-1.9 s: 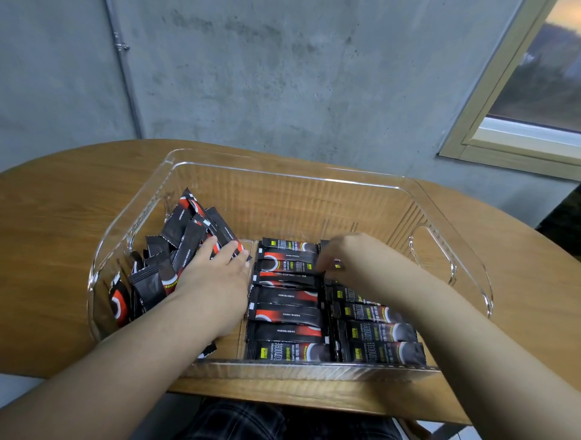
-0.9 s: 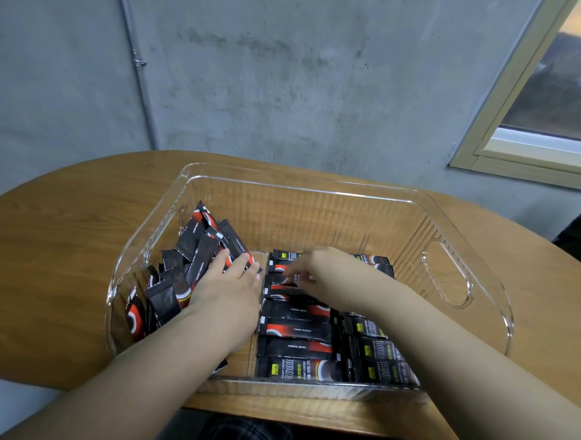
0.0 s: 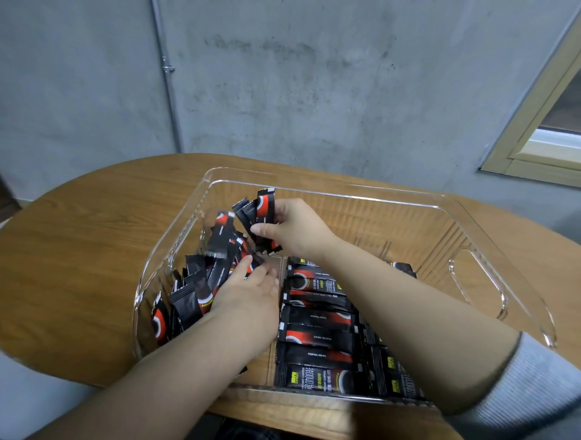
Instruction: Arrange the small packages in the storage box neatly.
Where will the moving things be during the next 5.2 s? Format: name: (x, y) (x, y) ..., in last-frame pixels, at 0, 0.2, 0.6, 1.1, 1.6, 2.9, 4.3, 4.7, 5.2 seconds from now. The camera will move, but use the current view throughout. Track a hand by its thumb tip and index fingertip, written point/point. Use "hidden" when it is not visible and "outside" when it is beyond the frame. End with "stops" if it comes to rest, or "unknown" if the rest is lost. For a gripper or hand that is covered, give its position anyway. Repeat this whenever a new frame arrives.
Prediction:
bunch of black and red coffee sachets: (259, 220) (280, 215) (328, 287) (319, 323) (315, 320) (301, 341) (313, 344) (319, 350) (319, 350)
right hand: (253, 227)/(248, 221) (273, 220)/(267, 214) (324, 297)/(339, 301) (323, 332)/(336, 338) (318, 329)/(327, 338) (311, 353)/(309, 336) (318, 377)/(324, 359) (348, 282)/(355, 284) (317, 264)/(321, 245)

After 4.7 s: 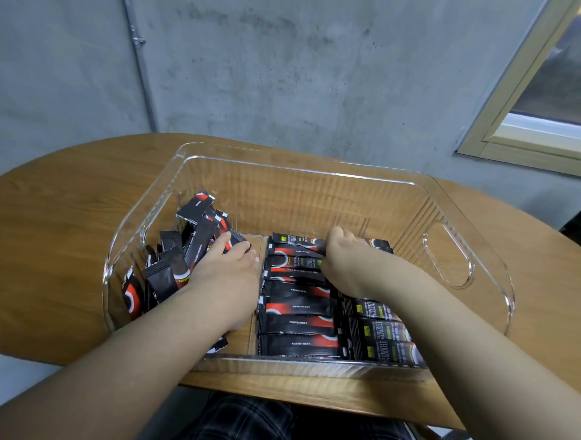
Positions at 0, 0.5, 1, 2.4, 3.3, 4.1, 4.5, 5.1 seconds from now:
bunch of black and red coffee sachets: (197, 209) (197, 209) (197, 209) (210, 186) (319, 193) (321, 193) (322, 176) (318, 241)
right hand: (327, 257)/(334, 259) (298, 242)/(301, 223) (285, 238)/(255, 225) (196, 186)/(197, 184) (323, 177)/(320, 174) (327, 172)/(317, 163) (327, 152)/(321, 143) (326, 251)/(324, 245)

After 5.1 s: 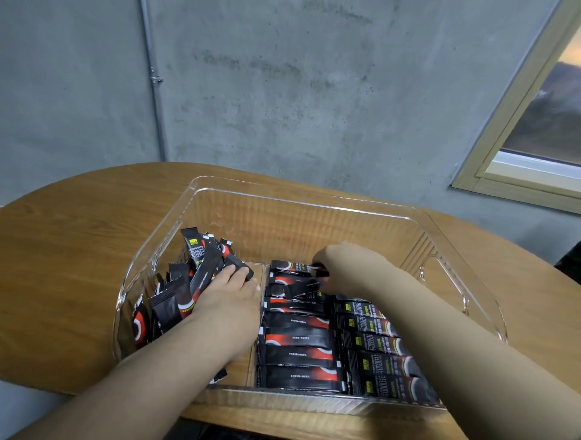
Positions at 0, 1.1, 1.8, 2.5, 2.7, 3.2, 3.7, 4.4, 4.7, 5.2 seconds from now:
bunch of black and red coffee sachets: (318, 271) (304, 256) (320, 257) (290, 322) (288, 331) (313, 277) (317, 265) (319, 265) (301, 262) (300, 287)
left hand: (252, 311)/(264, 273) (247, 310)/(260, 269) (251, 306)/(264, 262) (256, 316)/(268, 277) (253, 319)/(264, 294) (245, 310)/(256, 276) (253, 308)/(270, 265) (251, 309)/(266, 267) (248, 312)/(261, 274) (247, 313)/(257, 277)
right hand: (325, 282)/(324, 276) (298, 262)/(309, 254) (322, 212)/(305, 243) (267, 287)/(277, 303) (262, 312)/(268, 315) (302, 280)/(323, 286) (321, 264)/(333, 270) (332, 263)/(334, 268) (302, 263)/(314, 271) (300, 282)/(317, 284)

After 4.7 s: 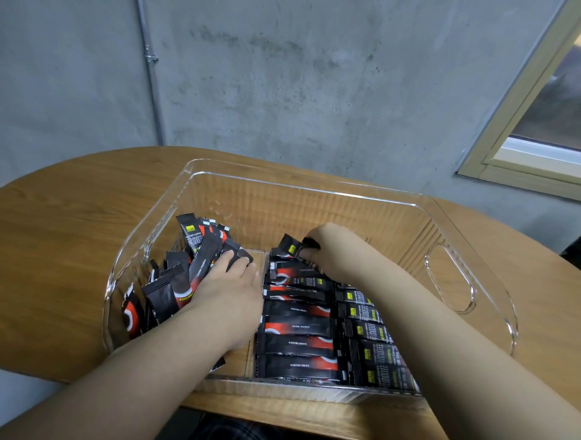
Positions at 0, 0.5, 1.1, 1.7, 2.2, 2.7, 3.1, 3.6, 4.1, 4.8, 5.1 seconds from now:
bunch of black and red coffee sachets: (301, 249) (301, 275) (310, 270) (325, 248) (299, 290) (301, 289) (313, 268) (296, 311) (291, 308) stops
left hand: (247, 301)/(260, 261) (246, 301)/(257, 265) (249, 298)/(260, 262) (246, 296)/(256, 263) (247, 298)/(254, 268) (249, 297)/(254, 270) (248, 298)/(254, 270) (251, 298)/(256, 272) (247, 297)/(256, 270) (252, 303)/(265, 258) (251, 303)/(264, 257)
right hand: (303, 250)/(315, 259) (300, 270)/(318, 273) (312, 281)/(316, 270) (318, 260)/(316, 259) (295, 299)/(296, 286) (288, 300)/(298, 292) (304, 273)/(314, 263) (293, 317)/(282, 277) (294, 310)/(302, 302) (226, 240)/(229, 238) (220, 250)/(219, 248)

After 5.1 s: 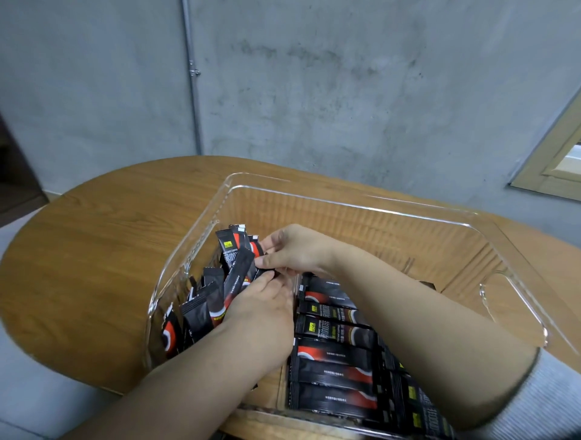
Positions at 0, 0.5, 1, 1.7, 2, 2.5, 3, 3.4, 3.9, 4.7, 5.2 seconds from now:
bunch of black and red coffee sachets: (258, 254) (258, 251) (273, 228) (311, 228) (343, 252) (338, 360) (335, 365) (345, 319) (337, 312) (328, 357) (335, 321)
black and red coffee sachet: hidden hidden (242, 215) (244, 236) stops
left hand: (283, 321)/(297, 273) (283, 321)/(296, 275) (272, 324)/(294, 275) (268, 319)/(294, 272) (266, 318)/(293, 273) (267, 316)/(294, 273) (268, 316)/(293, 273) (273, 316)/(292, 274) (282, 313)/(292, 273) stops
right hand: (254, 264)/(253, 262) (255, 261)/(264, 258) (273, 217)/(277, 214) (318, 210)/(323, 208) (350, 232)/(354, 226) (337, 355)/(347, 349) (339, 395)/(360, 405) (349, 340)/(374, 341) (334, 335)/(353, 335) (323, 370)/(368, 362) (321, 336)/(354, 327)

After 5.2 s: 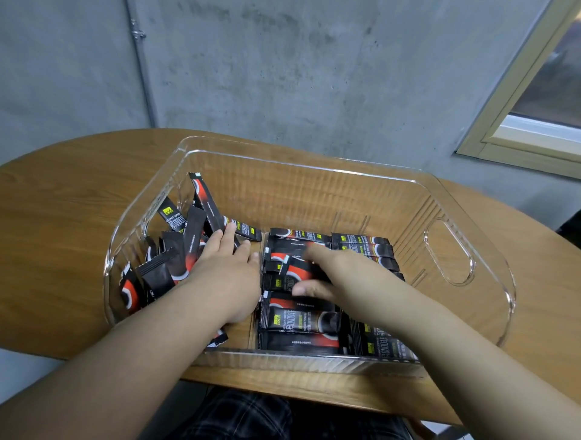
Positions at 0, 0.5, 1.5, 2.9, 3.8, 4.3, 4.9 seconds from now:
bunch of black and red coffee sachets: (300, 275) (294, 339) (293, 340) (300, 344) stops
black coffee sachet with yellow label: (242, 230) (242, 230) (242, 230) (244, 232) (300, 226) (290, 232) (284, 232)
black and red coffee sachet: (206, 201) (206, 201) (206, 201) (206, 201) (206, 201) (206, 201) (236, 186)
right hand: (286, 286)/(316, 275) (289, 328)/(289, 329) (312, 346)/(308, 320) (229, 222)/(225, 221) (320, 220)/(331, 214) (300, 217)/(283, 214) (232, 191)/(236, 183)

